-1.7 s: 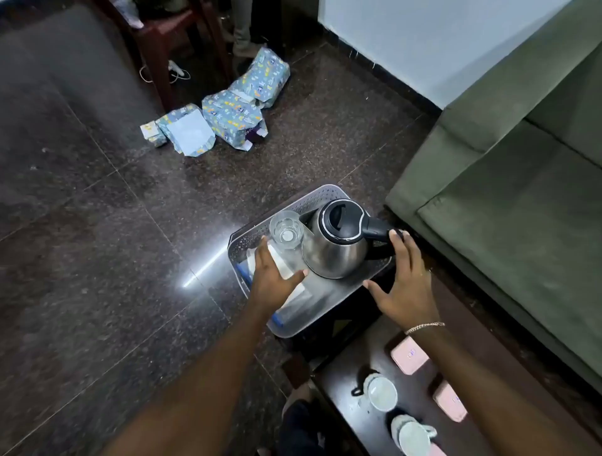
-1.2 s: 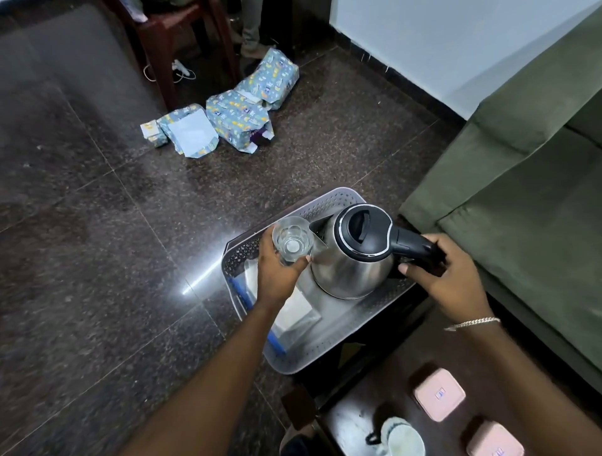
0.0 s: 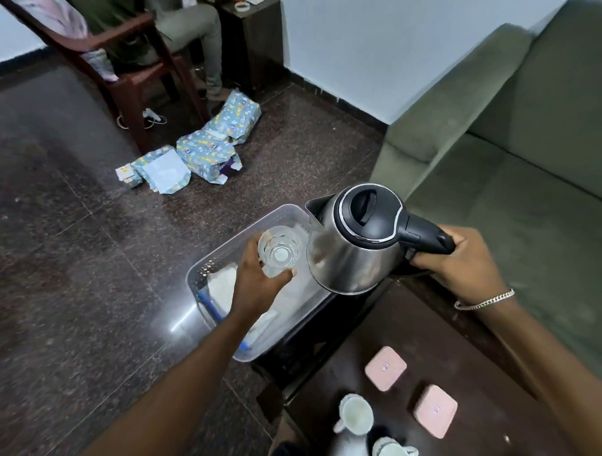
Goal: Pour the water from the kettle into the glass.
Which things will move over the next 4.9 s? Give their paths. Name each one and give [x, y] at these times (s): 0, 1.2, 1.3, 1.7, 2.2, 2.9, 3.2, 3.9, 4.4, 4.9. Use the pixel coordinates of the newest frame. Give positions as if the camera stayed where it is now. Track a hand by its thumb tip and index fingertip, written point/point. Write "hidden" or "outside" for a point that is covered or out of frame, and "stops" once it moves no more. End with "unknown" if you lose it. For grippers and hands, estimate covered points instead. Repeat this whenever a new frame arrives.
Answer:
steel electric kettle: [360, 239] outside outside outside outside outside outside outside outside outside
clear drinking glass: [279, 249] [492, 452] [493, 455] [487, 450] [486, 451] [481, 450] [480, 451] [475, 447] stops
left hand: [294, 273]/[272, 241] outside/[487, 428] outside/[489, 434] outside/[486, 432] outside/[490, 436] outside/[486, 437] outside/[487, 439] outside/[482, 438] stops
right hand: [410, 262]/[411, 253] outside outside outside outside outside outside outside outside outside

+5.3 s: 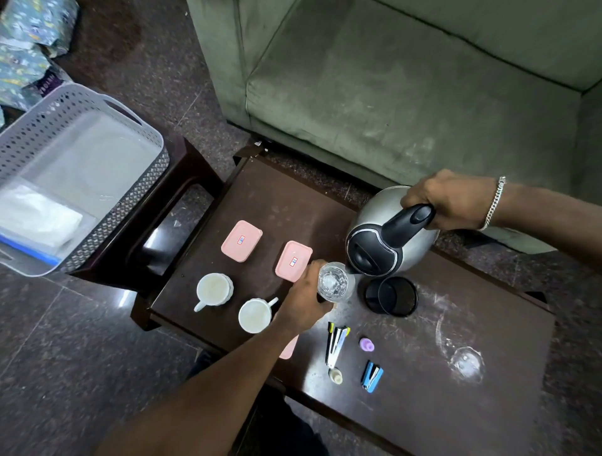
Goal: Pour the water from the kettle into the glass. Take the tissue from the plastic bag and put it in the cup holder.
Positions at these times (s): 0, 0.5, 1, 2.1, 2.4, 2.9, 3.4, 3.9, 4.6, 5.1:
steel electric kettle: [391, 233] [396, 229] [394, 217] [122, 35] [25, 39] [24, 104] [53, 123] [74, 134] stops
clear zip bag with blue seal: [38, 224] [38, 224] [38, 224] [38, 224] [38, 224] [38, 224] [38, 224] [38, 227] [6, 189] [23, 200]
white tissue: [39, 217] [39, 217] [39, 217] [39, 217] [39, 217] [39, 217] [39, 217] [36, 218] outside [3, 203]
left hand: [331, 304]/[330, 270] [331, 314]/[320, 263] [345, 288]/[320, 227] [86, 84]/[28, 6] outside [8, 140]/outside [41, 162]/[1, 115] outside outside outside
right hand: [427, 220]/[425, 214] [445, 218]/[448, 207] [453, 208]/[469, 196] [209, 55]/[187, 16] [108, 60]/[87, 28] [90, 119]/[67, 99] [100, 127]/[95, 111] [22, 227]/[22, 214] [10, 210]/[14, 203] [7, 189]/[1, 174]

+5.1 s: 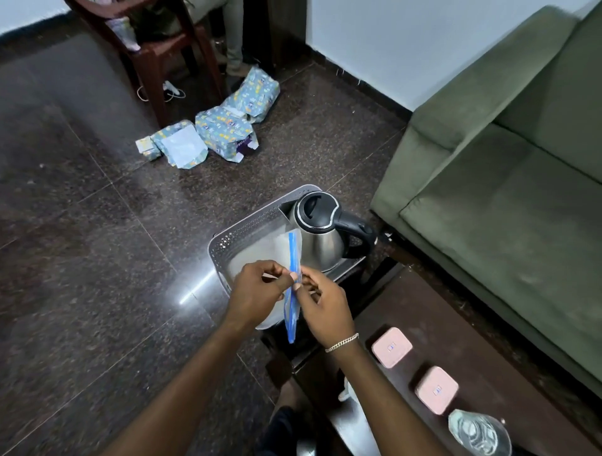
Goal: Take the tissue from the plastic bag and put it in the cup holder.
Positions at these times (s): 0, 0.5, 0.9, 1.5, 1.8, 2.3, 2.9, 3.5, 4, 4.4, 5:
clear zip bag with blue seal: [290, 282] [417, 323] [553, 364] outside outside outside outside outside outside outside outside
white tissue: [280, 282] [424, 308] [569, 352] hidden hidden hidden outside outside outside outside outside
left hand: [293, 274]/[290, 281] [400, 310]/[391, 320] [497, 343]/[494, 350] outside outside outside outside [586, 376]/outside [578, 399]/outside [560, 416]/[587, 390] [592, 442]/outside
right hand: [298, 282]/[295, 268] [403, 335]/[414, 327] [539, 382]/[544, 388] outside outside outside outside outside outside outside outside

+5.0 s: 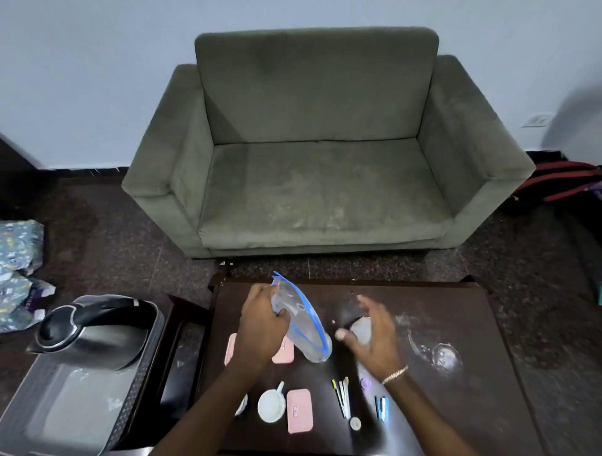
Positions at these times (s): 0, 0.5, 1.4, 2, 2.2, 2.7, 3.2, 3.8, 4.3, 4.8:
clear zip bag with blue seal: [301, 317] [311, 283] [305, 287] [308, 299] [310, 299] [309, 304] [292, 311] [181, 362] [78, 419] [97, 419]
left hand: [279, 316]/[281, 294] [279, 268]/[251, 258] [276, 296]/[279, 275] [269, 287]/[259, 289] [270, 293]/[280, 294] [288, 315]/[294, 287] [264, 325]/[264, 282] [121, 393]/[126, 363] outside/[33, 409] [64, 415]/[70, 394]
right hand: [337, 329]/[356, 298] [331, 283]/[324, 287] [331, 286]/[331, 266] [346, 276]/[349, 289] [348, 271]/[346, 275] [321, 313]/[315, 292] [311, 324]/[303, 284] [195, 376]/[186, 355] [102, 423]/[95, 419] [85, 423]/[88, 416]

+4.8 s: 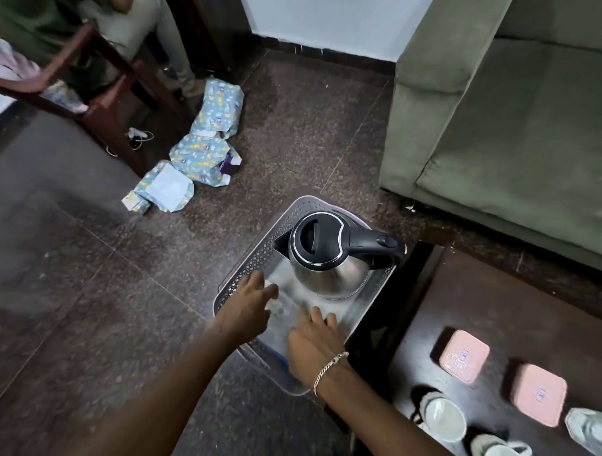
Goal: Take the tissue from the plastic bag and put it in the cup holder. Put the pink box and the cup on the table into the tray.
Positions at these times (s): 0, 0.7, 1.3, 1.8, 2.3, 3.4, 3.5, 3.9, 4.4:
small pink box: [464, 355] [464, 355] [464, 355] [464, 355] [465, 356] [272, 329] [278, 329] stops
small pink box: [539, 394] [539, 394] [539, 394] [539, 394] [533, 392] [300, 343] [299, 343] [299, 348] [304, 350]
left hand: [268, 316]/[275, 297] [273, 342]/[285, 293] [332, 345]/[327, 324] [463, 386]/[493, 342] [448, 369]/[481, 337] [261, 354]/[292, 302] [265, 352]/[296, 303] [264, 355]/[299, 313] [268, 351]/[305, 296]
right hand: [294, 347]/[293, 336] [304, 358]/[300, 345] [364, 372]/[358, 362] [535, 421]/[551, 367] [537, 420]/[547, 364] [287, 366]/[314, 322] [294, 363]/[315, 323] [306, 370]/[311, 345] [320, 373]/[342, 320]

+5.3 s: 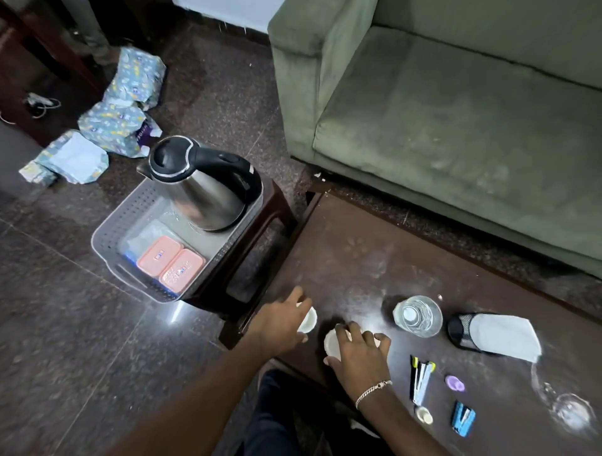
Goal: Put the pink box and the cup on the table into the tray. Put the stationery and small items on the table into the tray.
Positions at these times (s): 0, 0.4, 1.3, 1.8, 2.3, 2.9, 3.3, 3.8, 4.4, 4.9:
white cup: [303, 318] [304, 315] [131, 213] [152, 203] [161, 202] stops
white cup: [339, 344] [338, 343] [206, 236] [200, 236] [204, 238] stops
left hand: [305, 339]/[307, 301] [318, 328]/[299, 302] [151, 224]/[150, 212] [159, 217]/[161, 186] [161, 223]/[161, 179] [160, 221]/[159, 182] [169, 231]/[164, 213] [322, 313]/[325, 287] [360, 397]/[380, 344] [355, 374]/[378, 332]
right hand: [330, 378]/[344, 343] [332, 376]/[343, 337] [196, 255]/[203, 222] [193, 252]/[202, 222] [193, 255]/[210, 228] [189, 256]/[211, 229] [212, 255]/[232, 232] [335, 318]/[350, 295] [413, 373]/[426, 360] [413, 371]/[422, 360]

